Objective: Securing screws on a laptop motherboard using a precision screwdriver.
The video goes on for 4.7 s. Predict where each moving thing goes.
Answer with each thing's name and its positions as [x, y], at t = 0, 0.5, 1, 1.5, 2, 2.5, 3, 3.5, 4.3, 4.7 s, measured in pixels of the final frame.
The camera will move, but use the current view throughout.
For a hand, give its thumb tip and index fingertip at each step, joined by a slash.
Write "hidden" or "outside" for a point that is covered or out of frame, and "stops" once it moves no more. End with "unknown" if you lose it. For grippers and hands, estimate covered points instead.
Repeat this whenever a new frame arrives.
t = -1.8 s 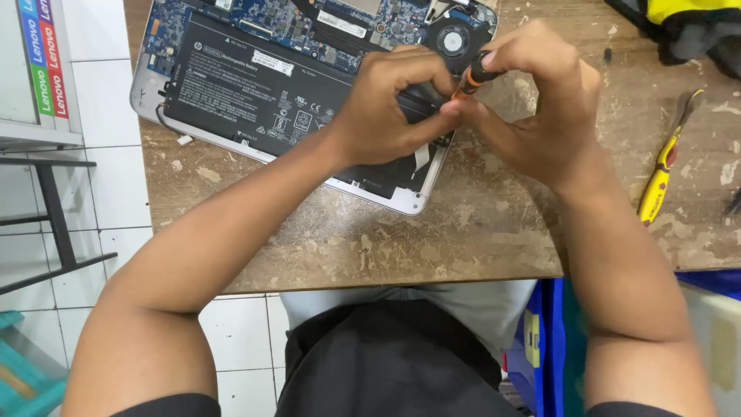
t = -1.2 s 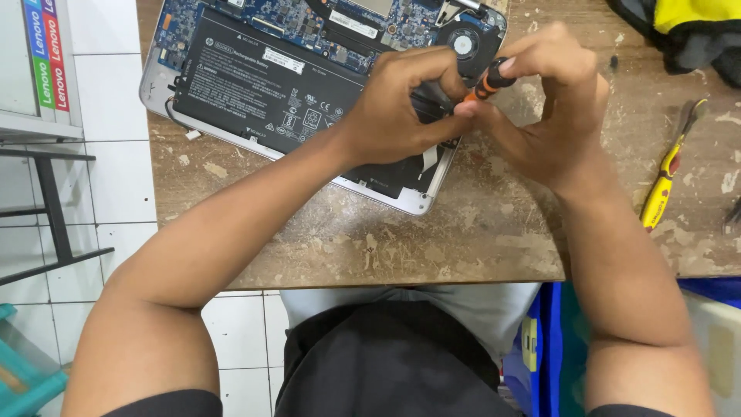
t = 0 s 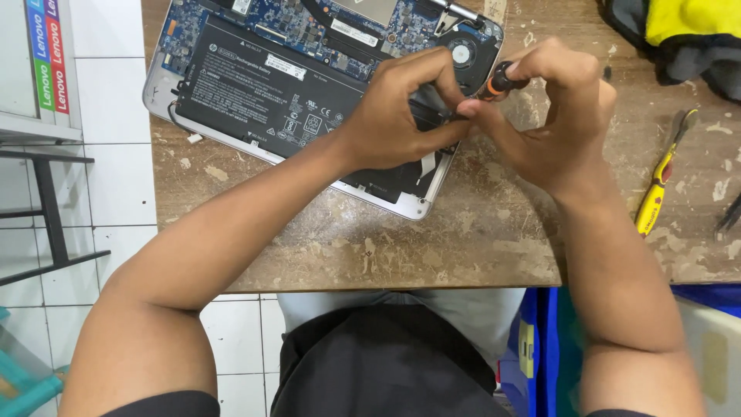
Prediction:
orange and black precision screwdriver: [496, 86] [485, 90] [483, 92] [487, 94] [487, 89] [483, 93] [485, 89] [477, 94] [484, 89] [478, 93]
left hand: [479, 124]/[450, 113] [479, 117]/[444, 116] [465, 124]/[469, 118] [469, 117]/[472, 110] [485, 126]/[459, 112] [482, 122]/[443, 115] [477, 117]/[451, 119] [477, 122]/[450, 123] [477, 118]/[448, 119] [467, 115]/[440, 128]
right hand: [461, 104]/[522, 75] [455, 117]/[513, 78] [465, 106]/[503, 82] [465, 109]/[513, 88] [460, 104]/[514, 75] [449, 119]/[509, 83] [455, 114]/[513, 76] [454, 115]/[499, 82] [460, 106]/[514, 73] [476, 102]/[501, 82]

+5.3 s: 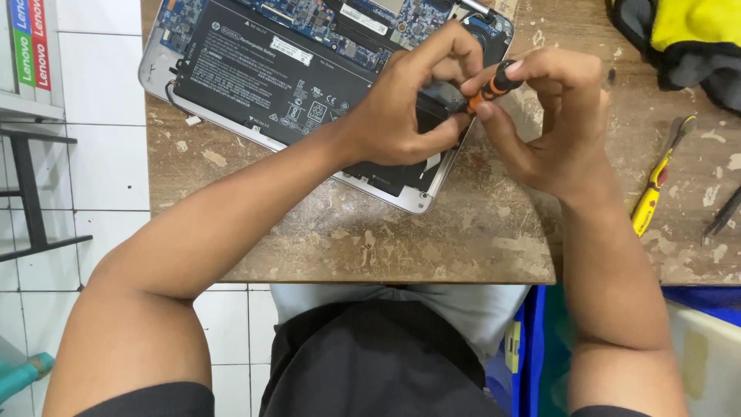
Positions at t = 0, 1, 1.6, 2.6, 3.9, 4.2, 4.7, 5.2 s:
orange and black precision screwdriver: [491, 89] [498, 84] [495, 86] [487, 92] [492, 83] [504, 78] [495, 85] [493, 91]
left hand: [472, 112]/[475, 85] [490, 113]/[462, 114] [488, 111]/[473, 116] [474, 113]/[474, 120] [481, 108]/[478, 117] [495, 112]/[467, 108] [475, 110]/[478, 114] [477, 112]/[470, 118]
right hand: [481, 102]/[520, 76] [470, 101]/[521, 72] [474, 97]/[518, 75] [485, 99]/[513, 82] [481, 100]/[519, 68] [472, 98]/[533, 64] [469, 108]/[524, 73] [479, 99]/[517, 81]

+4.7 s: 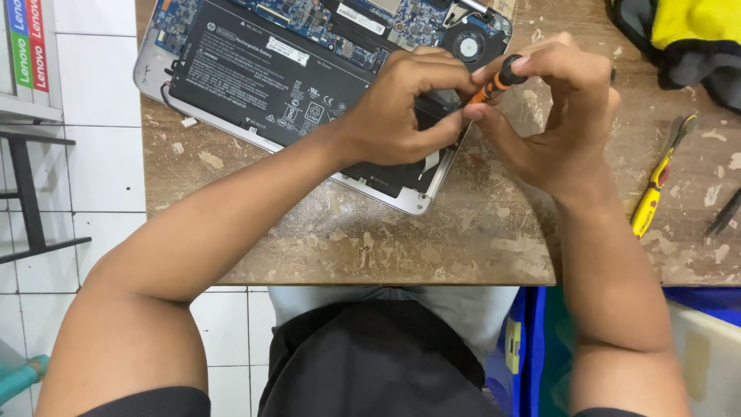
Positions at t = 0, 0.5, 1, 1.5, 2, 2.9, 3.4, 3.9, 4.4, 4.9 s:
left hand: [474, 110]/[477, 114] [476, 112]/[469, 119] [491, 121]/[464, 106] [491, 114]/[460, 110] [490, 116]/[454, 111] [484, 106]/[473, 117] [477, 109]/[469, 114] [480, 108]/[497, 88] [496, 128]/[465, 101] [491, 118]/[459, 107]
right hand: [467, 108]/[523, 72] [478, 99]/[515, 81] [467, 100]/[535, 75] [467, 98]/[525, 71] [463, 105]/[520, 71] [484, 89]/[520, 65] [480, 91]/[524, 65] [480, 100]/[521, 74] [476, 96]/[520, 68] [469, 99]/[525, 73]

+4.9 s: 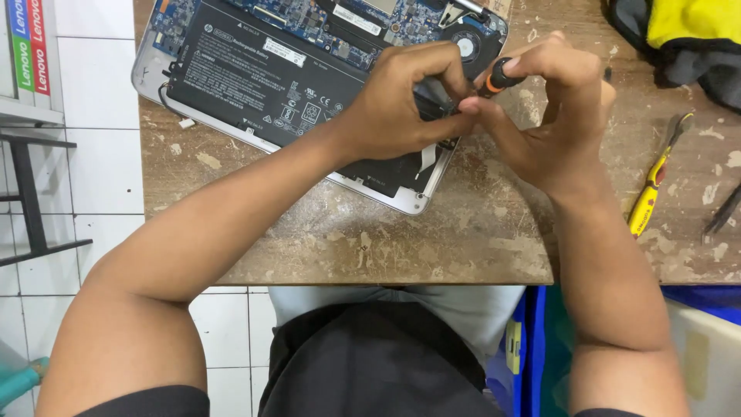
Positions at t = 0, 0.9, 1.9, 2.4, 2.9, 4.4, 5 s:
left hand: [486, 117]/[454, 107] [482, 107]/[483, 105] [474, 108]/[464, 118] [477, 113]/[445, 118] [482, 115]/[459, 120] [478, 108]/[482, 100] [482, 109]/[467, 108]
right hand: [464, 99]/[519, 73] [475, 97]/[518, 64] [472, 93]/[505, 63] [477, 98]/[500, 69] [469, 100]/[500, 74] [486, 79]/[528, 57] [467, 101]/[518, 67]

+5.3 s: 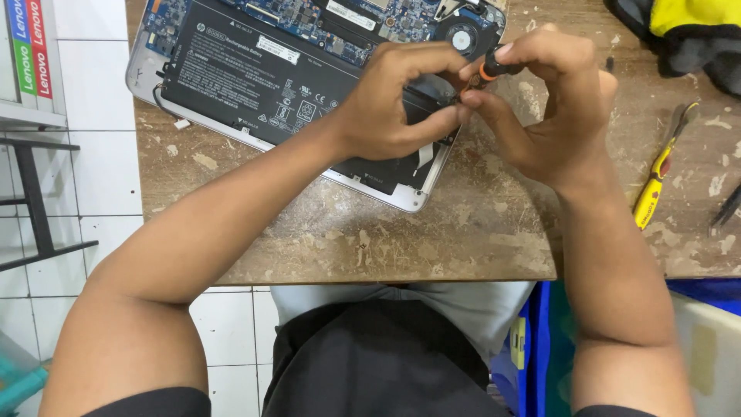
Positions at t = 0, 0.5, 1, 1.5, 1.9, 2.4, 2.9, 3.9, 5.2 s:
orange and black precision screwdriver: [483, 75] [480, 76] [474, 82] [471, 84] [482, 77] [486, 75] [484, 76] [482, 76] [476, 78]
left hand: [469, 105]/[472, 96] [470, 106]/[464, 97] [470, 108]/[448, 96] [467, 108]/[463, 98] [481, 116]/[439, 100] [480, 107]/[442, 102] [480, 106]/[454, 104] [482, 119]/[454, 95] [487, 124]/[449, 93]
right hand: [467, 86]/[510, 58] [469, 87]/[510, 56] [470, 90]/[500, 66] [474, 93]/[496, 67] [457, 95]/[507, 61] [462, 95]/[520, 57] [460, 94]/[512, 59] [453, 97]/[507, 61] [470, 93]/[506, 57]

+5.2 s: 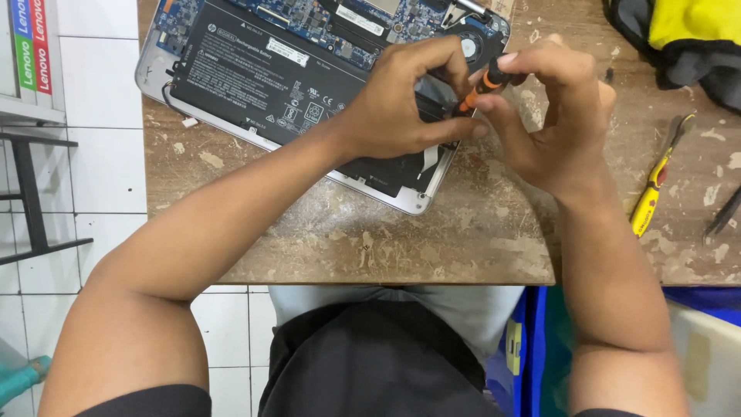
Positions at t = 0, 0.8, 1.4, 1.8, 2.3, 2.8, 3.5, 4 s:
orange and black precision screwdriver: [484, 85] [484, 82] [490, 78] [484, 85] [481, 86] [485, 89] [498, 81] [507, 77]
left hand: [493, 129]/[457, 98] [478, 107]/[470, 114] [478, 108]/[475, 109] [471, 108]/[470, 112] [473, 108]/[464, 117] [480, 115]/[461, 111] [489, 113]/[478, 111] [439, 83]/[444, 96]

